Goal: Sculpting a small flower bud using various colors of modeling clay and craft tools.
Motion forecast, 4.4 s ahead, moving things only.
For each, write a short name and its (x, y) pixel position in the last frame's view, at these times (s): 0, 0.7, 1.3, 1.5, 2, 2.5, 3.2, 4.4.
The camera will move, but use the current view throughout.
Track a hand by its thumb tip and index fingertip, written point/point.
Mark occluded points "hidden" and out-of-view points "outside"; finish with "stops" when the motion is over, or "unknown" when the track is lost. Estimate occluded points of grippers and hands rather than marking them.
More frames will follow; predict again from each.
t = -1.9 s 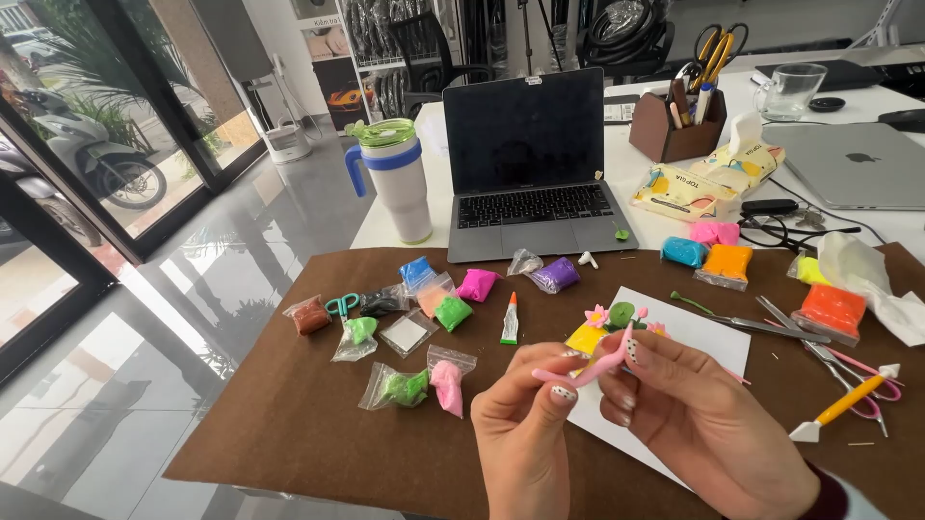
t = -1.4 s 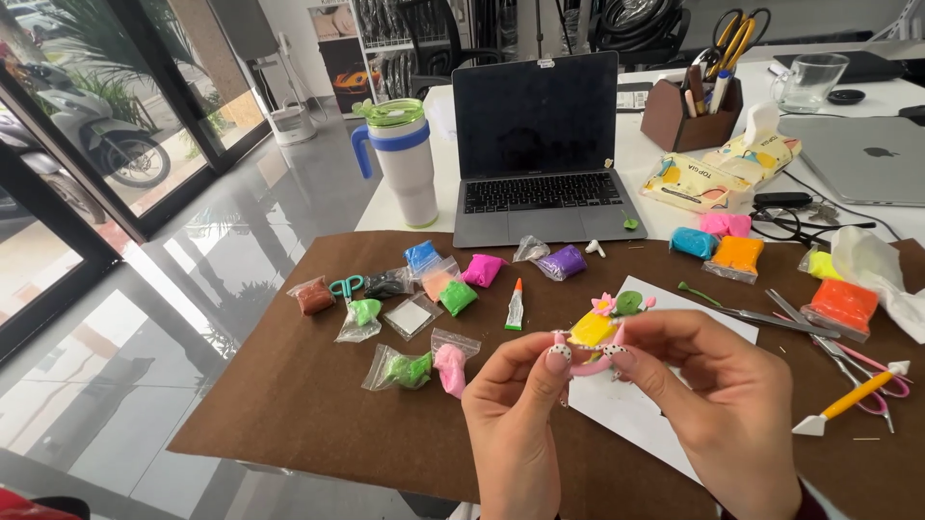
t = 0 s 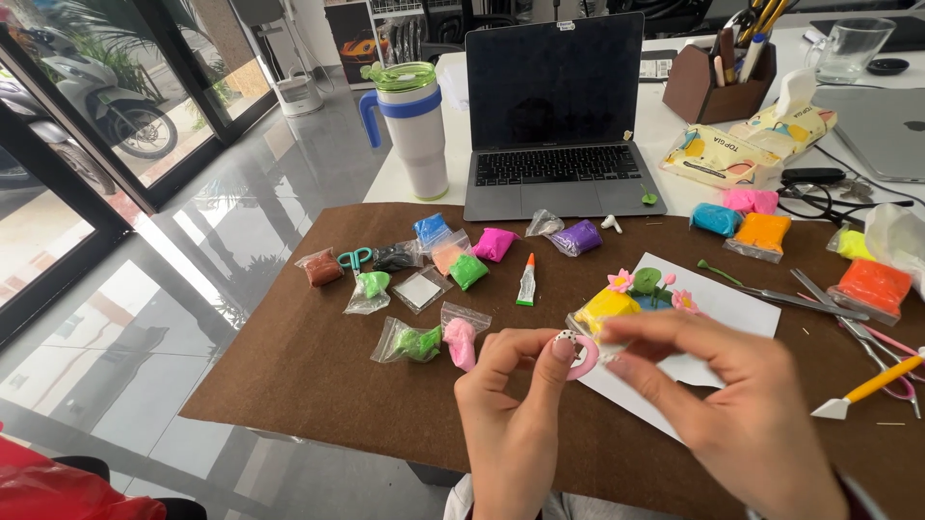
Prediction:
pink modeling clay piece: (582, 357) (581, 391) (582, 397) (562, 378) (588, 384) (598, 382) (603, 401) (602, 396)
left hand: (564, 341)/(575, 348) (569, 357)/(572, 388) (563, 372)/(573, 403) (539, 355)/(563, 389) (544, 350)/(600, 380) (569, 365)/(602, 385) (582, 383)/(602, 396) (577, 374)/(596, 384)
right hand: (611, 364)/(604, 332) (598, 374)/(579, 348) (594, 384)/(568, 363) (604, 383)/(574, 341) (611, 398)/(602, 376) (608, 415)/(604, 344) (608, 385)/(595, 398) (620, 378)/(610, 384)

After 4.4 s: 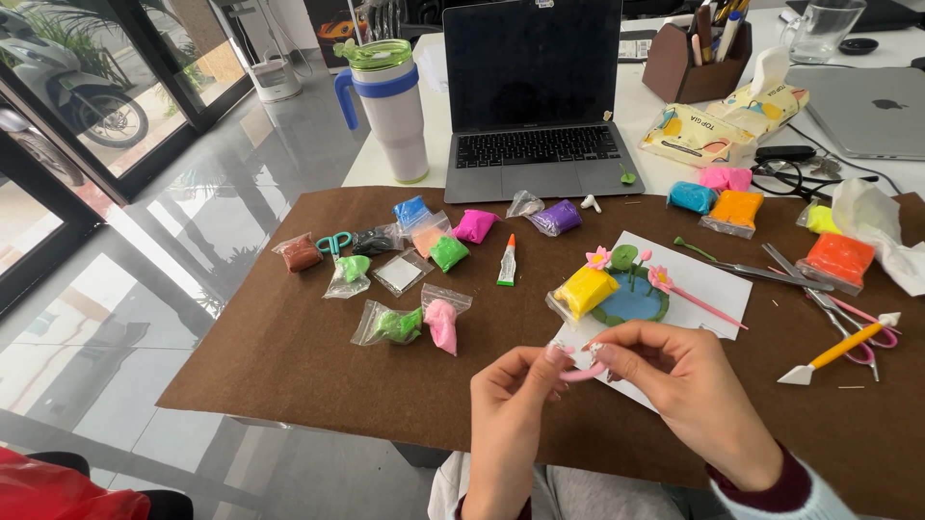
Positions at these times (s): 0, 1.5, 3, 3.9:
pink modeling clay piece: (581, 370) (603, 388) (600, 379) hidden
left hand: (556, 349)/(575, 358) (583, 362)/(604, 392) (598, 371)/(597, 369) (543, 327)/(579, 294)
right hand: (599, 353)/(589, 358) (609, 368)/(591, 373) (597, 403)/(585, 367) (561, 331)/(583, 232)

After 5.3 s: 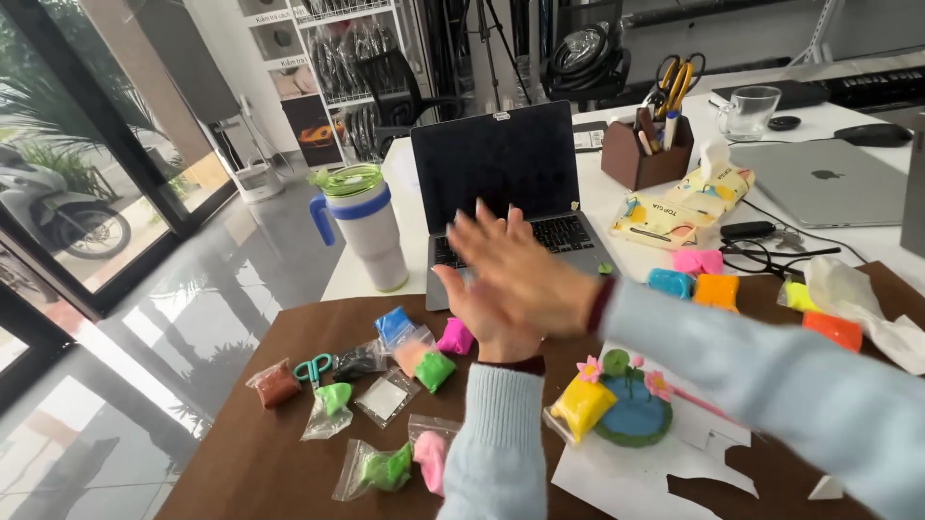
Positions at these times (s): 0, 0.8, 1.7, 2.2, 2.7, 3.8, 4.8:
left hand: (436, 270)/(479, 226) (437, 262)/(462, 222) (451, 283)/(487, 248) (445, 271)/(506, 228) (433, 270)/(478, 225) (428, 277)/(486, 219) (422, 275)/(472, 219)
right hand: (479, 277)/(448, 238) (461, 246)/(466, 213) (462, 277)/(472, 252) (466, 271)/(476, 218) (468, 256)/(487, 212) (467, 218)/(475, 176) (477, 200)/(482, 186)

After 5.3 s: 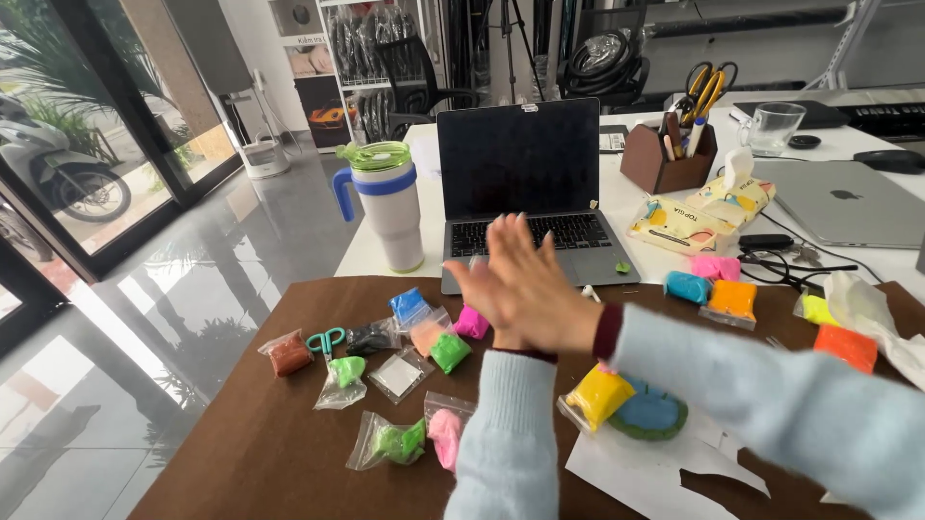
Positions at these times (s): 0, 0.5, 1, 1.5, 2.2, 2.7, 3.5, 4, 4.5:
pink modeling clay piece: hidden hidden hidden (507, 280) (521, 264) (535, 248) (600, 242) (604, 252) (601, 256)
left hand: (461, 268)/(490, 226) (478, 295)/(491, 228) (453, 271)/(510, 218) (437, 283)/(489, 233) (434, 274)/(483, 225) (458, 240)/(516, 201) (585, 236)/(600, 239) (591, 241)/(606, 249) (587, 247)/(601, 255)
right hand: (504, 288)/(493, 237) (467, 286)/(471, 220) (514, 234)/(505, 205) (517, 275)/(505, 245) (517, 320)/(487, 279) (548, 262)/(541, 246) (616, 232)/(600, 226) (614, 238)/(607, 227) (612, 243)/(596, 229)

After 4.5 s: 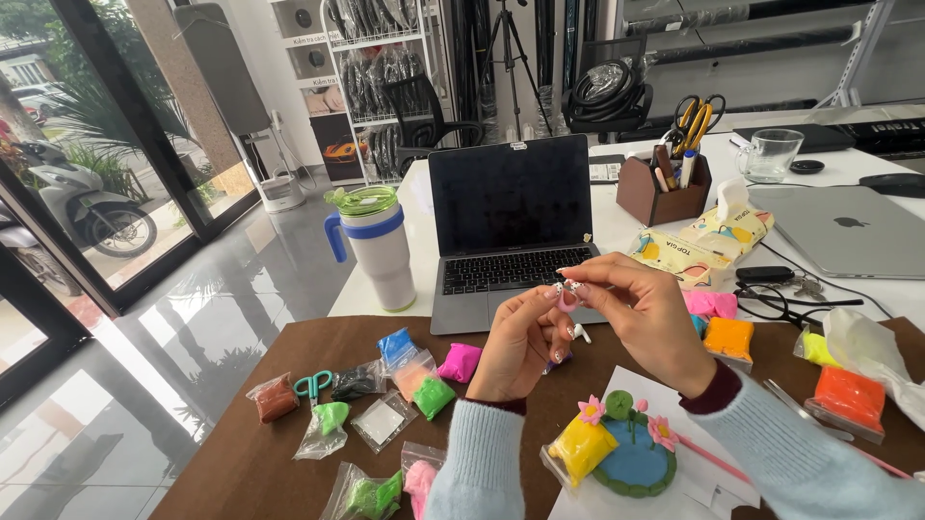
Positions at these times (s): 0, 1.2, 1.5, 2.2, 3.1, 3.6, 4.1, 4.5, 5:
thin pink sculpting tool: (714, 459) (714, 459) (714, 459) (714, 459) (765, 377) (628, 267) (627, 279) stops
right hand: (576, 287)/(561, 273) (568, 296)/(554, 291) (566, 297)/(553, 293) (640, 247)/(621, 248) (741, 355)/(751, 366) (624, 268)/(614, 260) (606, 281)/(594, 272) (607, 283)/(599, 273) (609, 289)/(600, 278)

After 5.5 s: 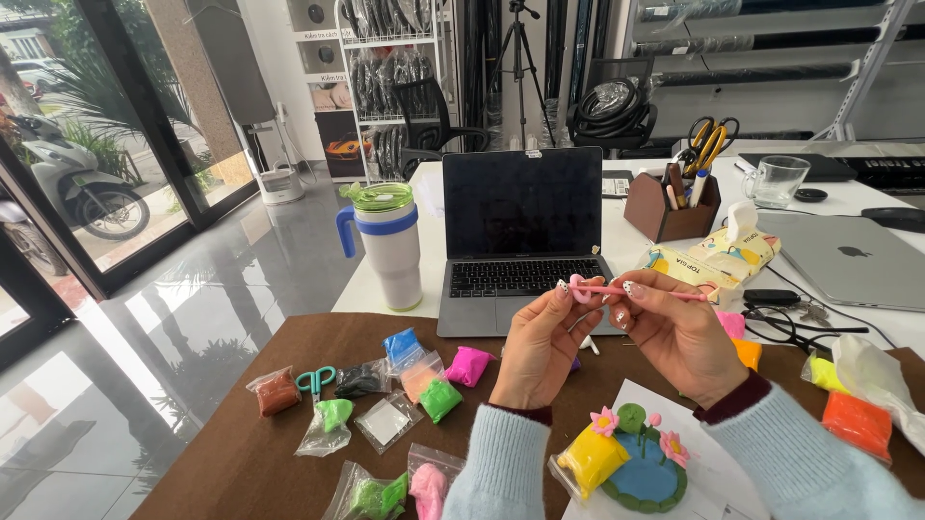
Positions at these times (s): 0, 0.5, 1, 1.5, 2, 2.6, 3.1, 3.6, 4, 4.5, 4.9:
pink modeling clay piece: (580, 289) (580, 291) (584, 294) (579, 290) (592, 288) (606, 296) (604, 311) (587, 296) (592, 293) stops
thin pink sculpting tool: (643, 293) (645, 294) (651, 297) (649, 297) (694, 255) (664, 292) (658, 296) (634, 291) (653, 288) stops
left hand: (567, 287)/(585, 288) (567, 286)/(585, 291) (574, 290)/(586, 300) (569, 286)/(585, 290) (602, 300)/(599, 290) (620, 313)/(610, 309) (591, 287)/(623, 306) (578, 292)/(597, 287) (581, 288)/(597, 279) (590, 290)/(603, 281) (591, 291)/(601, 279)
right hand: (635, 290)/(615, 279) (634, 296)/(619, 282) (639, 301)/(626, 289) (637, 308)/(628, 298) (683, 255)/(659, 240) (612, 294)/(617, 276) (610, 299)/(610, 281) (654, 290)/(642, 289) (654, 292)/(637, 281) (649, 284)/(632, 277) (647, 284)/(633, 280)

